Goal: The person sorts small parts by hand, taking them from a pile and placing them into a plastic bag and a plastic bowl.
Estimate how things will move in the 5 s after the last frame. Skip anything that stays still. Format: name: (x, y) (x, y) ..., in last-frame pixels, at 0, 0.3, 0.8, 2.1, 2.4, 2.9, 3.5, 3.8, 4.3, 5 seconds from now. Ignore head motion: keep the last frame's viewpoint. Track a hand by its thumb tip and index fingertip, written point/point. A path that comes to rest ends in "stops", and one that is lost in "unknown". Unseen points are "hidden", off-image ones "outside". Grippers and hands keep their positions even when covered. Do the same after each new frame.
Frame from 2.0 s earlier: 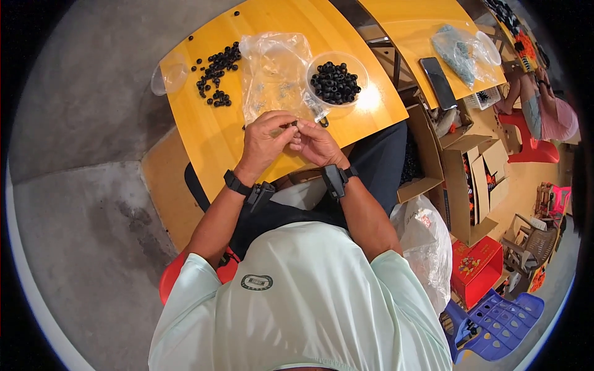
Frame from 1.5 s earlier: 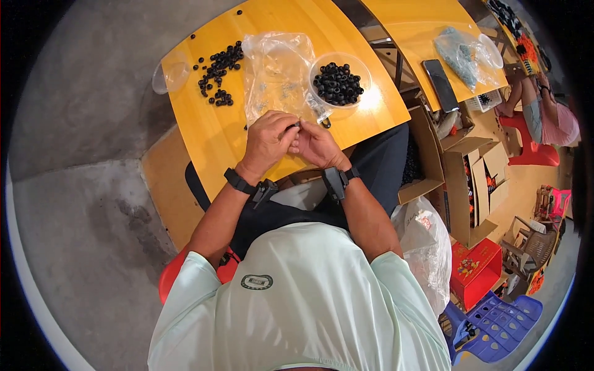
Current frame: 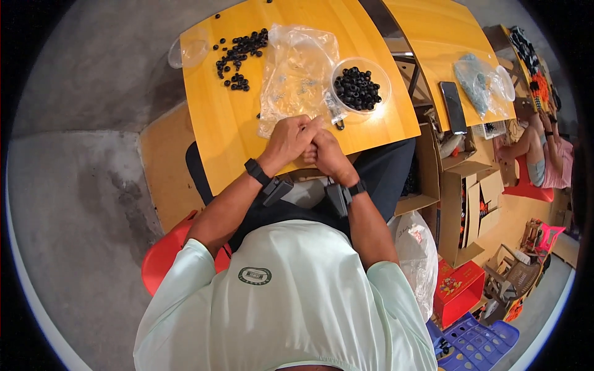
black round plastic bead: hidden hidden (320, 140) (288, 151) (295, 150) (307, 149) (301, 157) (297, 158) stops
small black plastic insert: hidden hidden hidden (281, 152) (250, 138) (240, 138) stops
left hand: (319, 124)/(310, 132) (322, 142)/(314, 151) (321, 152)/(321, 136) (286, 157)/(286, 147) (254, 143)/(253, 141) (254, 151)/(246, 142) (277, 159)/(276, 157) (286, 161)/(286, 158) (291, 166)/(292, 160) (287, 163)/(283, 157)
right hand: (309, 130)/(301, 138) (312, 155)/(305, 164) (327, 135)/(312, 144) (292, 146)/(286, 155) (300, 145)/(292, 151) (313, 145)/(301, 147) (309, 154)/(299, 154) (304, 156)/(296, 155) stops

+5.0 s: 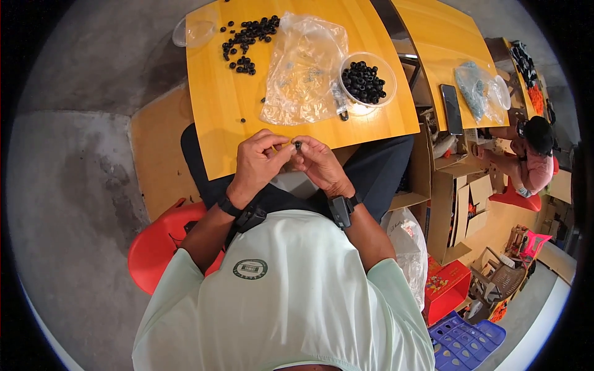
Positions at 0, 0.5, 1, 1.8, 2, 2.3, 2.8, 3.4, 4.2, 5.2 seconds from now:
black round plastic bead: (298, 146) (294, 145) (293, 140) (298, 141) (298, 142) (297, 145) (304, 132) (303, 131) (299, 133) (295, 133)
small black plastic insert: (243, 121) (243, 121) (243, 121) (243, 121) (243, 121) (243, 121) (243, 121) (280, 132) (295, 131) (294, 131)
left hand: (290, 149)/(286, 142) (286, 144)/(286, 146) (289, 141)/(286, 142) (295, 148)/(295, 136) (297, 148)/(299, 136) (298, 152)/(299, 140) (241, 126)/(237, 118) (278, 136)/(281, 129) (287, 136)/(295, 126) (289, 135)/(297, 128)
right hand: (304, 146)/(293, 141) (299, 146)/(291, 140) (299, 142)/(290, 135) (304, 141)/(291, 138) (304, 141)/(289, 140) (305, 142)/(289, 145) (311, 130)/(300, 134) (312, 127)/(300, 132) (306, 129)/(295, 134) (302, 130)/(293, 134)

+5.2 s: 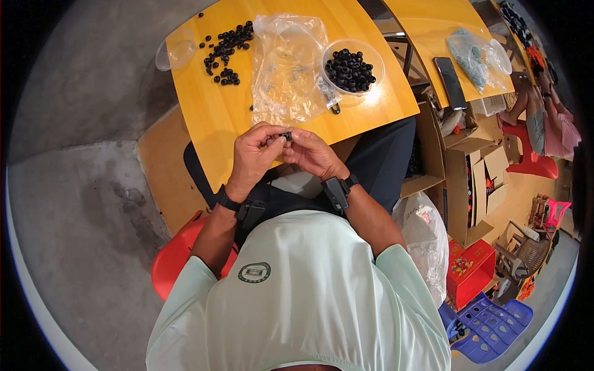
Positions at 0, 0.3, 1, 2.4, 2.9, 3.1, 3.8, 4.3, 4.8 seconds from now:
black round plastic bead: (288, 136) (286, 138) (287, 138) (275, 140) (276, 141) (277, 141) hidden hidden (293, 132)
left hand: (281, 140)/(287, 131) (283, 141)/(287, 133) (284, 143)/(288, 136) (278, 142)/(282, 135) (277, 144)/(283, 135) (279, 146)/(283, 137) (291, 131)/(288, 135) (289, 131)/(294, 136) (289, 142)/(291, 124)
right hand: (295, 131)/(287, 137) (292, 131)/(284, 138) (293, 134)/(286, 143) (282, 137)/(274, 143) (282, 139)/(273, 141) (283, 140)/(272, 140) (288, 141)/(278, 140) (286, 143)/(279, 146) (305, 130)/(286, 124)

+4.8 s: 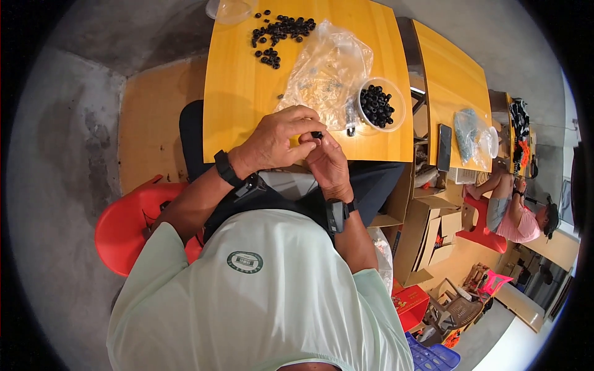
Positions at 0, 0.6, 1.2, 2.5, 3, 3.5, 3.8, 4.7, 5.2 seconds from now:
black round plastic bead: (316, 134) (311, 140) hidden hidden (317, 137) (313, 141) (311, 141) (308, 142) (302, 142)
left hand: (311, 142)/(321, 128) (306, 145)/(319, 141) (318, 137)/(310, 134) (329, 130)/(329, 131) (313, 146)/(325, 129) (310, 149)/(315, 141) (306, 147)/(313, 142) (300, 146)/(316, 137) (304, 148)/(317, 139)
right hand: (327, 138)/(309, 125) (322, 141)/(299, 135) (306, 141)/(294, 142) (310, 138)/(303, 132) (330, 134)/(310, 133) (324, 139)/(302, 137) (317, 145)/(300, 137) (312, 146)/(299, 135) (310, 143)/(296, 141)

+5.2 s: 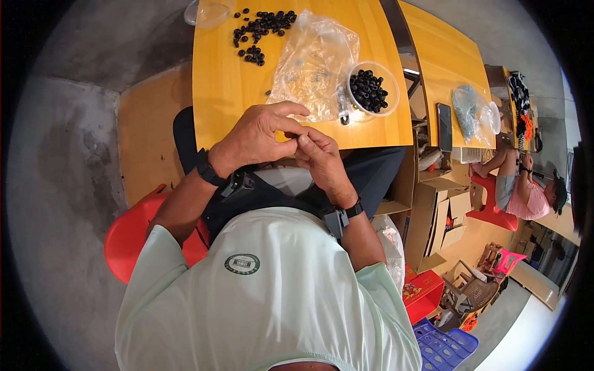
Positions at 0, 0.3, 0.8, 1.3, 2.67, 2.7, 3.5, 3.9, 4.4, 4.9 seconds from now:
black round plastic bead: (294, 136) (294, 137) hidden hidden (323, 130) (324, 130) (425, 196) hidden hidden hidden
left hand: (296, 142)/(309, 131) (296, 145)/(308, 133) (303, 134)/(304, 123) (314, 139)/(312, 142) (267, 107)/(266, 112) (267, 107)/(266, 112) (266, 102)/(265, 94) (265, 100)/(263, 96) (254, 84)/(250, 83) (246, 67)/(246, 58)
right hand: (302, 136)/(288, 136) (302, 136)/(289, 133) (305, 135)/(293, 135) (299, 139)/(290, 140) (336, 126)/(318, 121) (336, 126)/(318, 122) (430, 195)/(427, 189) (407, 200)/(404, 199) (410, 156)/(402, 148) (297, 116)/(295, 113)

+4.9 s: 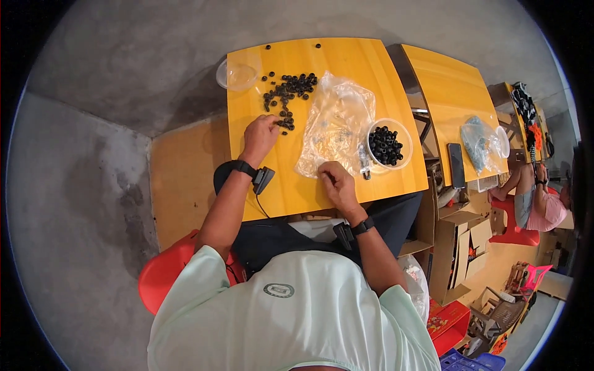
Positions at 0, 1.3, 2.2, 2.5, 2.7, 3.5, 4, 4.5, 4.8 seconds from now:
black round plastic bead: hidden hidden (329, 181) (354, 167) (353, 166) (355, 167) (354, 166) (353, 167) (359, 166)
left hand: (277, 128)/(276, 119) (325, 184)/(330, 176) (326, 186)/(326, 180) (316, 146)/(315, 142) (319, 138)/(317, 136) (274, 135)/(272, 133) (291, 132)/(292, 128) (294, 137)/(294, 134) (316, 171)/(317, 167)
right hand: (325, 173)/(323, 172) (326, 181)/(319, 176) (334, 179)/(329, 186) (356, 164)/(348, 172) (359, 164)/(350, 172) (361, 164)/(352, 173) (360, 165)/(350, 173) (359, 165)/(350, 172) (365, 165)/(356, 172)

